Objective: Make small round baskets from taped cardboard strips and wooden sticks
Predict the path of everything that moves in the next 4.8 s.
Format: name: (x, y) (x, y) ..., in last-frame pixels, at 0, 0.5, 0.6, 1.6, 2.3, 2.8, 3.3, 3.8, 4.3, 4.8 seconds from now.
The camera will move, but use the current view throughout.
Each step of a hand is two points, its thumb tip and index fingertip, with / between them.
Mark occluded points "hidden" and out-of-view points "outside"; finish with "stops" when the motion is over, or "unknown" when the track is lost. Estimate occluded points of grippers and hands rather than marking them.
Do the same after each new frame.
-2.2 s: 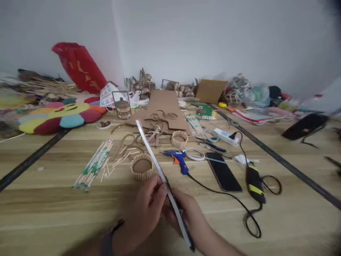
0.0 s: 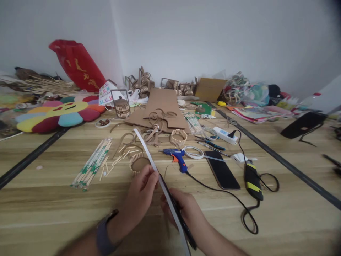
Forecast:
taped cardboard strip: (164, 188) (164, 189) (164, 189) (171, 194) (168, 195) (170, 196) (171, 198) (167, 199) (171, 201) (170, 200)
left hand: (159, 173)/(157, 184) (161, 175)/(160, 186) (161, 175)/(160, 185) (167, 182)/(167, 192) (165, 180)/(163, 189) (166, 183)/(167, 190) (168, 185)/(169, 193) (157, 171)/(154, 184) (161, 175)/(160, 185) (161, 175)/(160, 186)
right hand: (167, 208)/(162, 208) (164, 208)/(159, 201) (163, 207)/(160, 203) (162, 203)/(161, 198) (166, 205)/(161, 199) (167, 201)/(162, 199) (169, 203)/(165, 204) (167, 208)/(165, 210) (166, 206)/(160, 203) (164, 204)/(162, 207)

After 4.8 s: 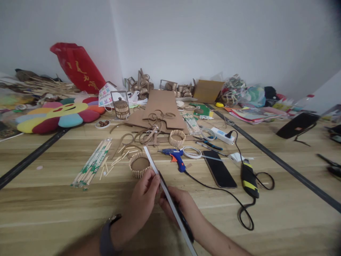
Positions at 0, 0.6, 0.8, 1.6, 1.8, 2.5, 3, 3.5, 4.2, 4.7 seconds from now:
taped cardboard strip: (169, 198) (171, 199) (172, 198) (172, 201) (171, 201) (171, 201) (172, 205) (174, 206) (176, 208) (175, 211)
left hand: (160, 174)/(159, 184) (162, 176)/(159, 188) (160, 173)/(158, 184) (161, 174)/(160, 184) (162, 176)/(161, 185) (158, 172)/(157, 182) (158, 172)/(156, 184) (162, 176)/(161, 186) (165, 179)/(167, 185) (155, 168)/(151, 180)

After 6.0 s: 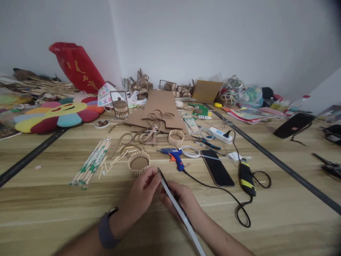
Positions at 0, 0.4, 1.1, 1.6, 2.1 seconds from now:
taped cardboard strip: (183, 215) (183, 213) (158, 205) (156, 203) (157, 200)
black scissors: (174, 197) (173, 193) (175, 190) (176, 190) (179, 188)
right hand: (163, 197)/(162, 199) (162, 195)/(162, 198) (165, 194)/(165, 189) (169, 195)/(168, 191) (170, 194)/(175, 192)

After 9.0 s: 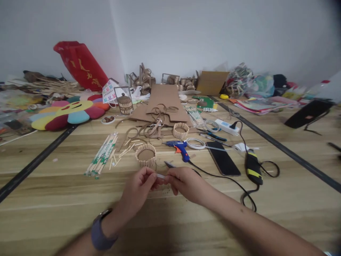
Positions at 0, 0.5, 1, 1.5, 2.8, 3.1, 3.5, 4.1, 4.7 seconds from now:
taped cardboard strip: (161, 177) (207, 195) (206, 193) (204, 190) (195, 181) stops
left hand: (159, 174)/(158, 180) (154, 180)/(156, 185) (157, 181)/(157, 186) (158, 185)/(158, 191) (158, 188)/(156, 193) (157, 190)/(156, 196) (157, 191)/(156, 196) (156, 188)/(156, 193) (158, 190)/(158, 196)
right hand: (167, 179)/(167, 191) (158, 182)/(159, 188) (159, 181)/(162, 189) (161, 187)/(164, 193) (163, 187)/(162, 186) (163, 187)/(165, 186) (163, 187)/(165, 186) (162, 188)/(162, 186) (164, 188)/(161, 187)

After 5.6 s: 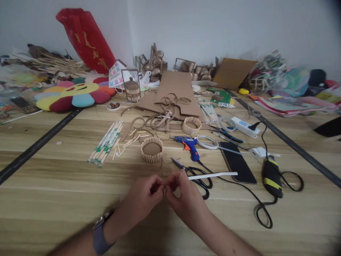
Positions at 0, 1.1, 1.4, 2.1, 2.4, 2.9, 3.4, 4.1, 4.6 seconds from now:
taped cardboard strip: (202, 176) (196, 184) (210, 184) (209, 195) (173, 186) (177, 186) (234, 229) (209, 217) outside
round stick basket with cardboard base: (152, 149) (152, 149) (152, 149) (152, 149) (152, 149) (152, 149) (139, 183) (173, 173) (168, 175)
white tape backing paper: hidden (243, 174) (286, 178) outside stops
left hand: (163, 188)/(162, 194) (164, 192)/(161, 196) (163, 190)/(159, 193) (164, 189)/(161, 192) (163, 185)/(160, 190) (150, 158)/(154, 156) (143, 176)/(140, 179) (160, 162)/(170, 165) (161, 170)/(165, 160)
right hand: (170, 187)/(170, 185) (288, 168)/(306, 173) (330, 170)/(322, 172) (256, 152)/(261, 156) (183, 190)/(182, 193) (188, 191)/(188, 197) (180, 196)/(183, 200) (186, 179)/(193, 183) outside

